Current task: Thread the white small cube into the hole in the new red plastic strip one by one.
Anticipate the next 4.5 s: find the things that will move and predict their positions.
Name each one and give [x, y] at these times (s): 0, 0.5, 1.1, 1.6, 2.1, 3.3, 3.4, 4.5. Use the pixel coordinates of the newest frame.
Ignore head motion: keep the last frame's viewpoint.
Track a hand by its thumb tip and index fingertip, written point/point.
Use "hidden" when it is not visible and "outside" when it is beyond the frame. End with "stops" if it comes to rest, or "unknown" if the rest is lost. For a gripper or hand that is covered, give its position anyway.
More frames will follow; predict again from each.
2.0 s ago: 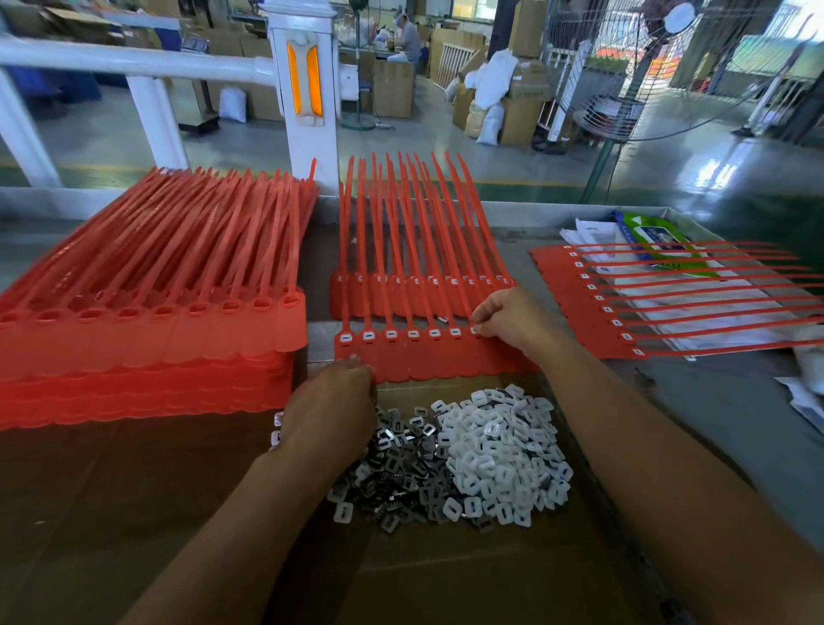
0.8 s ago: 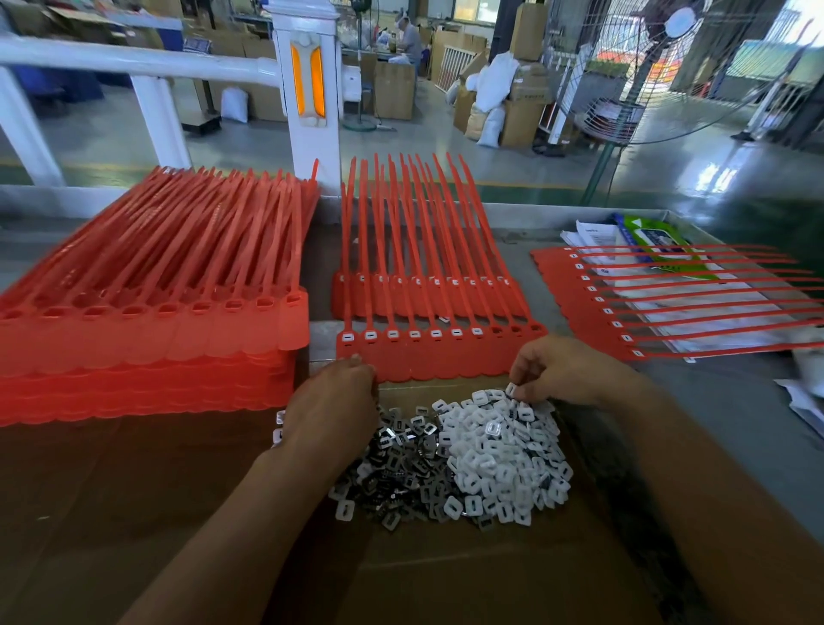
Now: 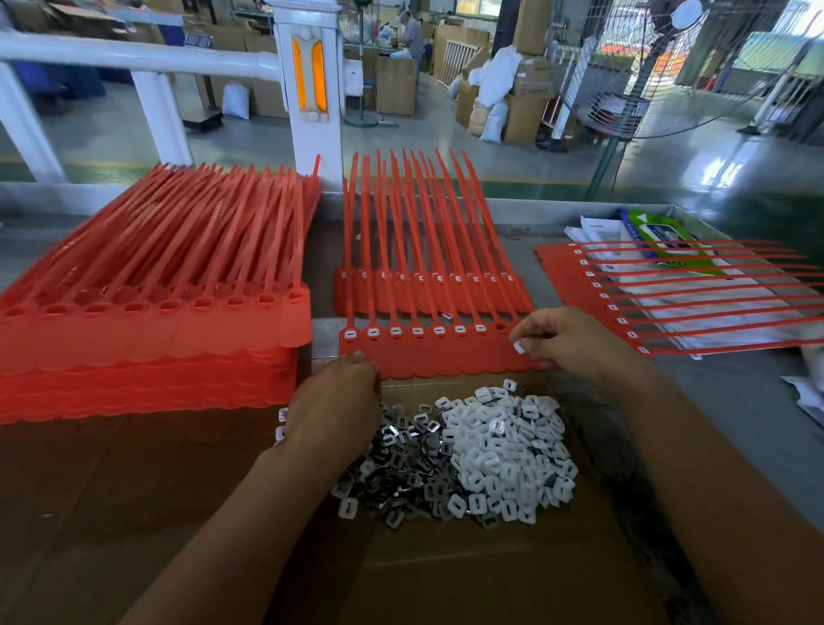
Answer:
small white plastic insert: [519, 347] [502, 321] stops
small white plastic insert: hidden hidden hidden hidden hidden [512, 346] [517, 337] [521, 324]
right hand: [518, 344]/[508, 343] [502, 321]/[492, 316] [495, 329]/[492, 317] [494, 329]/[493, 316] [495, 325]/[495, 316] [510, 338]/[506, 344] [516, 328]/[511, 333] [515, 322]/[511, 318]

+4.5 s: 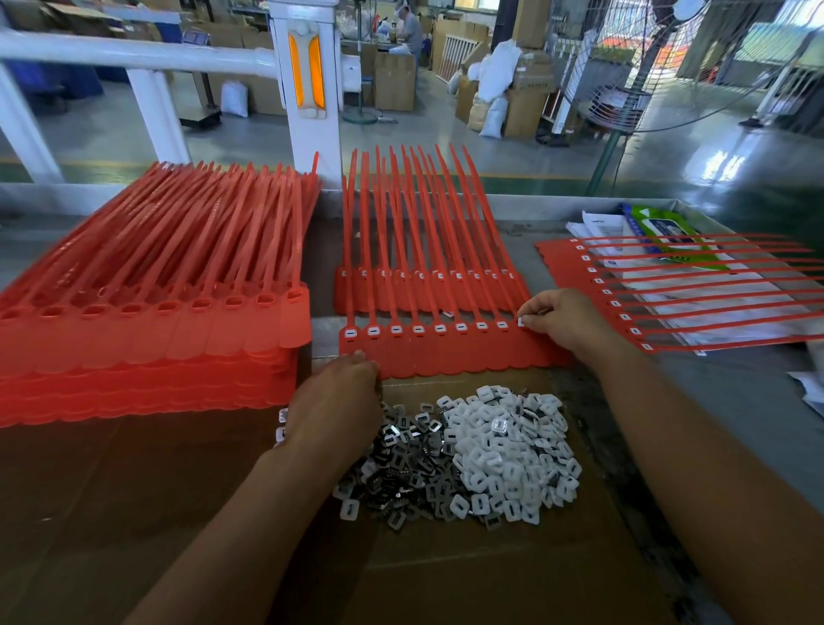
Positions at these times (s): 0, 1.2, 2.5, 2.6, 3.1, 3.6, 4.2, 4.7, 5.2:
small white plastic insert: hidden hidden [478, 397] [478, 393] [536, 324] [551, 306] [542, 320] stops
right hand: [517, 319]/[513, 315] [515, 321]/[512, 310] [477, 394]/[469, 389] [481, 392]/[473, 389] [540, 325]/[536, 324] [550, 301]/[547, 300] [537, 320]/[531, 317] stops

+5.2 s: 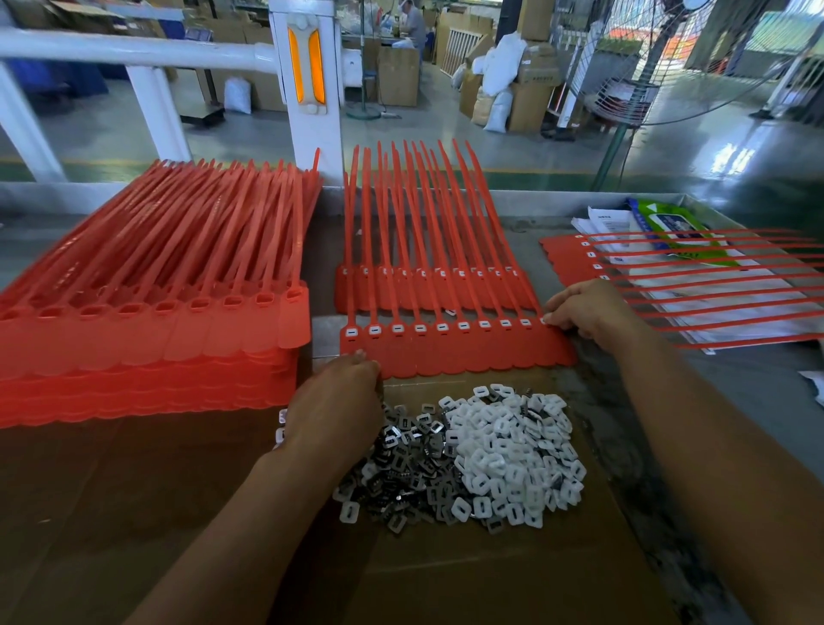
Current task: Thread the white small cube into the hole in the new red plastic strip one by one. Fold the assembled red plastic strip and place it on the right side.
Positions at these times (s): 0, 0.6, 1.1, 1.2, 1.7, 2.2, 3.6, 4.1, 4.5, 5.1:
red plastic seal strip: [439, 338] [439, 338] [441, 338] [443, 336] [448, 321] [461, 321] [427, 276] stops
small white plastic insert: [484, 323] [484, 323] [484, 323] [485, 324] [486, 304] [498, 305] [459, 267] stops
small white plastic insert: [505, 323] [505, 323] [505, 323] [506, 321] [508, 300] [519, 301] [478, 267] stops
small white plastic insert: [525, 322] [525, 322] [525, 322] [528, 316] [530, 294] [539, 296] [496, 267] stops
small white plastic insert: [543, 321] [545, 321] [548, 316] [550, 311] [553, 288] [561, 290] [515, 265] stops
left hand: [357, 376]/[376, 362] [359, 376]/[378, 362] [360, 374]/[379, 361] [359, 374]/[378, 361] [366, 376]/[379, 343] [367, 376]/[380, 352] [363, 377]/[380, 356] [366, 374]/[381, 360] [364, 375]/[360, 368] [365, 369]/[367, 362]
right hand: [543, 323]/[541, 312] [541, 321]/[551, 313] [541, 326]/[549, 327] [539, 330]/[543, 325] [544, 320]/[545, 302] [555, 322]/[558, 304] [506, 286]/[527, 283] [468, 279]/[479, 279] [270, 303]/[310, 329] [293, 315]/[297, 302]

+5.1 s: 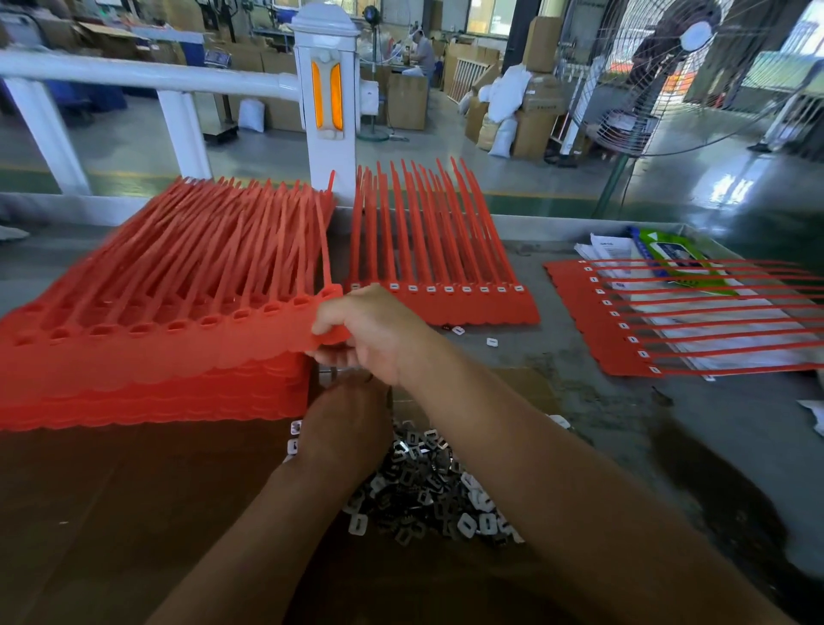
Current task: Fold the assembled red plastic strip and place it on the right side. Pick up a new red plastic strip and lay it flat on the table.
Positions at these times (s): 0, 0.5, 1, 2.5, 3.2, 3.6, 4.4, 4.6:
red plastic seal strip: [180, 335] [227, 337] [423, 315] [452, 356] stops
small dark metal insert: hidden hidden hidden hidden hidden [378, 404] [398, 348] [389, 348]
left hand: [374, 384]/[375, 377] [371, 391]/[386, 381] [381, 360]/[379, 342] [350, 390]/[373, 351] [341, 394]/[373, 355] [346, 397]/[374, 365] [362, 385]/[379, 368] [363, 386]/[380, 366]
right hand: [309, 330]/[314, 319] [346, 323]/[339, 307] [504, 329]/[503, 307] [546, 358]/[556, 349] [460, 367]/[457, 368] [372, 401]/[391, 397] [400, 372]/[388, 355] [388, 354]/[385, 350]

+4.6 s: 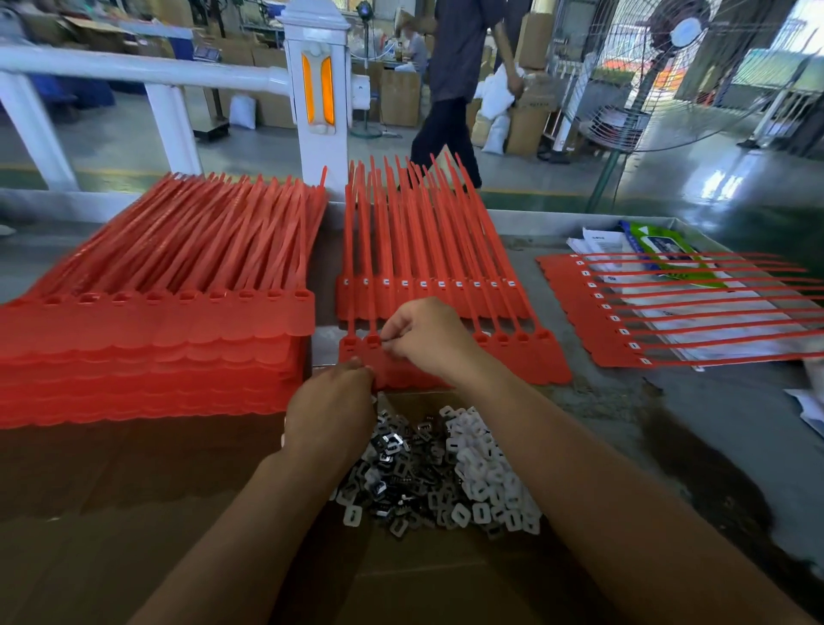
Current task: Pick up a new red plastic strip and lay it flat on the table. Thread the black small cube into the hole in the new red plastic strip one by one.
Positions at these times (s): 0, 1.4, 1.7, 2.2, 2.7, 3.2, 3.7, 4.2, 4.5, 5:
small dark metal insert: [382, 341] [351, 341] stops
small dark metal insert: hidden hidden hidden hidden hidden hidden hidden [419, 415] [416, 386] [382, 331]
right hand: [381, 348]/[379, 344] [353, 333]/[349, 331] [352, 334]/[346, 331] [386, 346]/[383, 346] [437, 413]/[432, 405] [421, 411]/[413, 406] [428, 403]/[415, 406] [427, 406]/[415, 405] [411, 384]/[404, 382] [382, 329]/[374, 327]

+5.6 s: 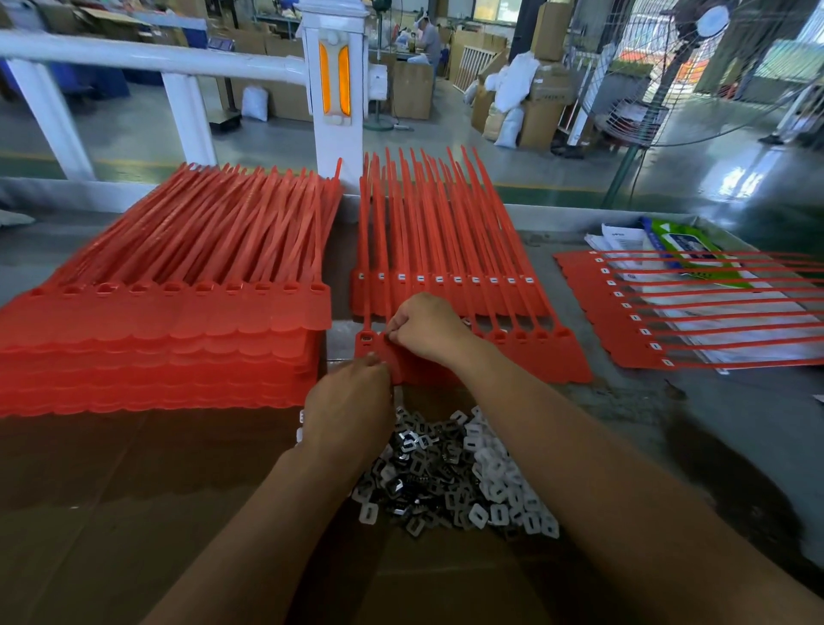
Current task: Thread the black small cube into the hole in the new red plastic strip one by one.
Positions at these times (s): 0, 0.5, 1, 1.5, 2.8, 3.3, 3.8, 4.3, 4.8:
small dark metal insert: hidden hidden hidden hidden [419, 387] [427, 341] [413, 330] stops
right hand: [390, 327]/[385, 330] [387, 330]/[382, 328] [386, 331]/[384, 327] [403, 351]/[396, 342] [411, 383]/[415, 391] [430, 342]/[419, 338] [414, 327]/[407, 335] [410, 331]/[405, 330] [411, 328]/[403, 329]

